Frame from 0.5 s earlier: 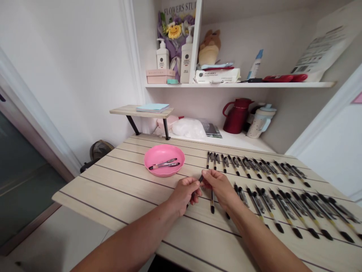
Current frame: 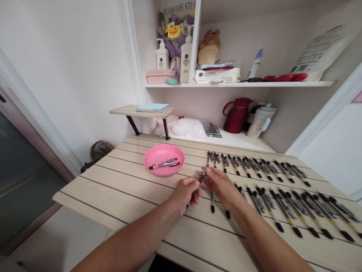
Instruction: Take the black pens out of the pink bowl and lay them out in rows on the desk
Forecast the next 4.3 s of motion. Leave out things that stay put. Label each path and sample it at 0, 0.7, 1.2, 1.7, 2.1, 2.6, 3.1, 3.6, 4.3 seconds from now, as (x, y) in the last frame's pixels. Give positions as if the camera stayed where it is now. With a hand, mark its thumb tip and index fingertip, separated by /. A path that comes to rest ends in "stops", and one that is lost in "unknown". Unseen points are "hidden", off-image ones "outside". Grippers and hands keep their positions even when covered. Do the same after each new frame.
black gel pen: (169, 165) (169, 165) (169, 165) (169, 165) (169, 165) (169, 165) (168, 164) (176, 157) (215, 188)
left hand: (201, 182)/(201, 187) (198, 180)/(201, 183) (195, 179)/(199, 182) (198, 181)/(197, 182) (199, 181)/(197, 181) (201, 180)/(200, 179) (177, 164)/(177, 166) (182, 163)/(181, 163) (221, 184)/(219, 191)
right hand: (205, 171)/(203, 173) (210, 174)/(213, 174) (209, 194)/(206, 198) (207, 192)/(207, 195) (225, 191)/(225, 193) (233, 190)/(233, 192) (233, 191)/(233, 194) (228, 184)/(227, 188) (221, 167)/(219, 176)

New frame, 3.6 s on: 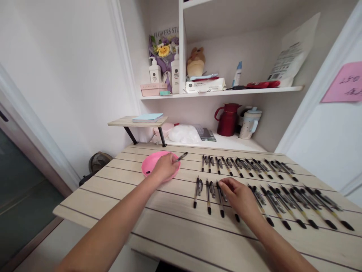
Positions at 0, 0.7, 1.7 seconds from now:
black gel pen: (173, 162) (209, 189) (205, 186)
left hand: (178, 168)/(177, 167) (213, 184)/(212, 191) (211, 181)/(208, 188)
right hand: (220, 184)/(220, 188) (211, 169)/(212, 177) (210, 171)/(214, 180)

